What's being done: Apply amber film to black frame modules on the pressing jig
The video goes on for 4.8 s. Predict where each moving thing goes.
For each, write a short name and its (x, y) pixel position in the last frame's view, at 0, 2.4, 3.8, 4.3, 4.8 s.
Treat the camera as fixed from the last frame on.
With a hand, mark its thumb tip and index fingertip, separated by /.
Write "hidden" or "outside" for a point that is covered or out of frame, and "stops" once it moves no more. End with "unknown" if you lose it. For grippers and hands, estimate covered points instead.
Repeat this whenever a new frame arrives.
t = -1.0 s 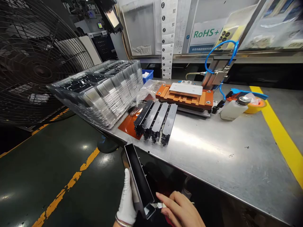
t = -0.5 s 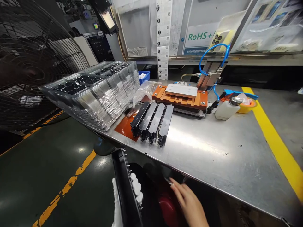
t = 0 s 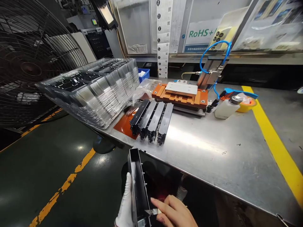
black plastic frame module: (139, 188) (145, 197) (151, 204) (118, 177) (114, 177)
small metal trimming knife: hidden (158, 187) (171, 185) (162, 192) (153, 198)
left hand: (133, 173)/(141, 168) (139, 193)/(148, 194) unknown

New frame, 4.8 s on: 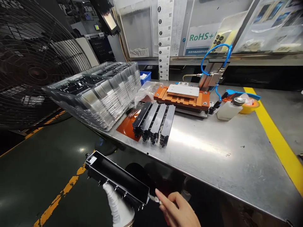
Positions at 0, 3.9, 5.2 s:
black plastic frame module: (117, 179) (154, 201) (152, 199)
small metal trimming knife: (157, 201) (169, 195) hidden
left hand: (104, 184)/(118, 170) (142, 201)/(147, 183) (144, 203)/(144, 180)
right hand: (164, 206)/(155, 191) (174, 195)/(172, 203) unknown

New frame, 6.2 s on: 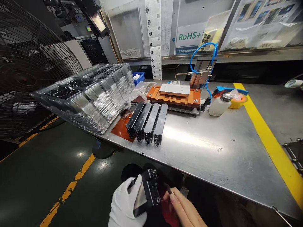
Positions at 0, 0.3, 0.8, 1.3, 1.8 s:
black plastic frame module: (144, 192) (129, 195) (128, 196) (128, 198) (126, 201)
small metal trimming knife: (169, 190) (160, 204) (160, 215) (168, 195) (167, 196)
left hand: (137, 201)/(139, 177) (127, 195)/(142, 176) (126, 192)/(144, 177) (127, 195)/(144, 180) (126, 207)/(147, 189)
right hand: (168, 199)/(164, 209) (158, 200)/(156, 217) (158, 197)/(149, 215) (166, 198)/(162, 186) (167, 198)/(160, 187)

